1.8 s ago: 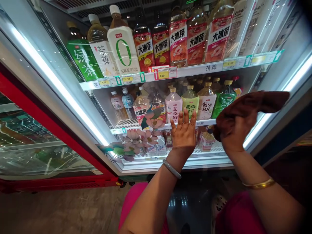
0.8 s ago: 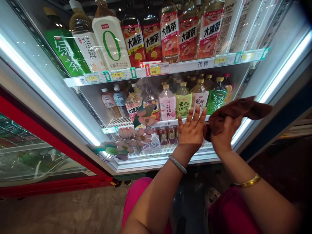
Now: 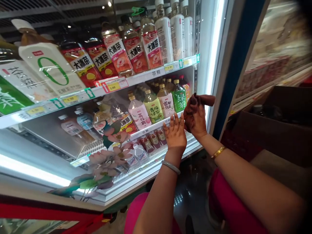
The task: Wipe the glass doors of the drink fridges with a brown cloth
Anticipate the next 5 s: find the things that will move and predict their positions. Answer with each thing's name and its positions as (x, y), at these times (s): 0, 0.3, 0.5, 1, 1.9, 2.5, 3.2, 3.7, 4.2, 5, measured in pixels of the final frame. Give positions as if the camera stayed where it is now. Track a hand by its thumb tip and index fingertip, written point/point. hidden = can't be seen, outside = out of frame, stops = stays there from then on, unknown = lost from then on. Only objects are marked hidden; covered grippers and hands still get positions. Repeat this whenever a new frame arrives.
brown cloth: (196, 103) (194, 109) (201, 106) (206, 110) (203, 116) (190, 127) (165, 130) (159, 132) (153, 139) (152, 150)
left hand: (180, 129)/(181, 115) (184, 129)/(186, 116) (185, 128)/(188, 115) (187, 129)/(191, 116) (183, 134)/(185, 121) (173, 140)/(173, 127) (158, 148)/(154, 135) (150, 153)/(146, 138) (147, 156)/(143, 142) (144, 158)/(141, 143)
right hand: (186, 115)/(189, 104) (187, 119)/(186, 111) (193, 117)/(195, 108) (195, 121)/(199, 112) (192, 125)/(196, 116) (182, 136)/(184, 126) (166, 144)/(159, 133) (160, 147)/(153, 138) (155, 151)/(146, 143) (154, 150)/(149, 143)

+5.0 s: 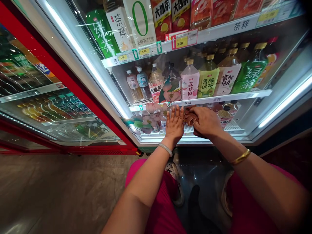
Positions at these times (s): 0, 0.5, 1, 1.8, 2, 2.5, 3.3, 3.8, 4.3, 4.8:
brown cloth: (191, 118) (188, 114) (187, 116) (194, 99) (175, 111) (178, 102) (162, 115) (157, 113) (153, 114) (151, 121)
left hand: (180, 122)/(182, 108) (177, 121)/(178, 108) (175, 122)/(175, 108) (171, 122)/(171, 108) (170, 122)/(170, 109) (171, 122)/(168, 109) (161, 125)/(159, 114) (151, 123)/(147, 109) (150, 121)/(145, 108) (143, 120)/(139, 108)
right hand: (194, 117)/(191, 111) (190, 122)/(183, 118) (186, 124)/(179, 123) (194, 106)/(189, 99) (178, 118)/(170, 115) (180, 111)/(174, 103) (164, 122)/(155, 118) (160, 122)/(150, 118) (157, 121)/(147, 117) (155, 125)/(146, 123)

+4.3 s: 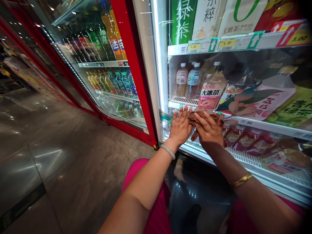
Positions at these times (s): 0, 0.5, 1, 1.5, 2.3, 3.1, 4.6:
brown cloth: (199, 119) (192, 125) (182, 119) (180, 112) (176, 99) (175, 110) (217, 147)
left hand: (190, 123)/(191, 109) (182, 120)/(184, 105) (175, 116)/(173, 103) (170, 113)/(163, 97) (173, 112)/(167, 94) (170, 122)/(167, 108) (207, 158)/(214, 147)
right hand: (200, 128)/(191, 120) (194, 131)/(185, 125) (183, 126)/(176, 120) unknown

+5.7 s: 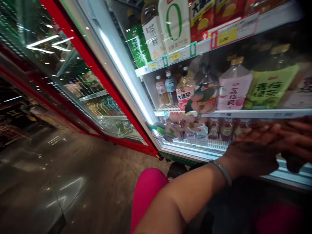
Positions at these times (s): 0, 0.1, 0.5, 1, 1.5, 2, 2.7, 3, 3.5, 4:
brown cloth: (285, 140) outside (300, 154) outside outside outside (240, 148) (208, 116) (208, 116) (194, 115)
left hand: (265, 153)/(284, 137) (304, 151)/(307, 121) (268, 169)/(298, 161) outside outside outside (217, 159)/(230, 151) (209, 140)/(210, 123) (210, 138)/(209, 120) (191, 136)/(190, 115)

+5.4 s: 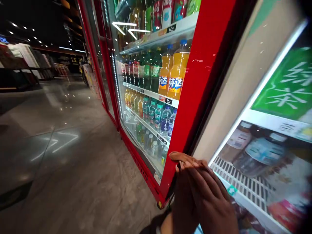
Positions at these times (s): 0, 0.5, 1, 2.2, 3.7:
brown cloth: (185, 160) (183, 102) (203, 30) hidden hidden
right hand: (191, 195)/(181, 176) (202, 138)/(183, 110) (222, 29)/outside unknown

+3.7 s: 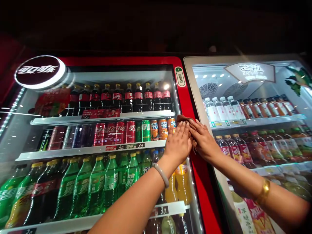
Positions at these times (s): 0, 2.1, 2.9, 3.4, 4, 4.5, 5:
brown cloth: (186, 122) (166, 80) (154, 84) (147, 87) (124, 87) (114, 90) (103, 92)
left hand: (190, 138)/(188, 124) (146, 99)/(146, 89) (136, 99)/(137, 89) (132, 100)/(134, 91) (109, 106)/(115, 97) (102, 108)/(108, 98) (81, 112)/(90, 102)
right hand: (193, 136)/(186, 124) (157, 85)/(156, 81) unknown

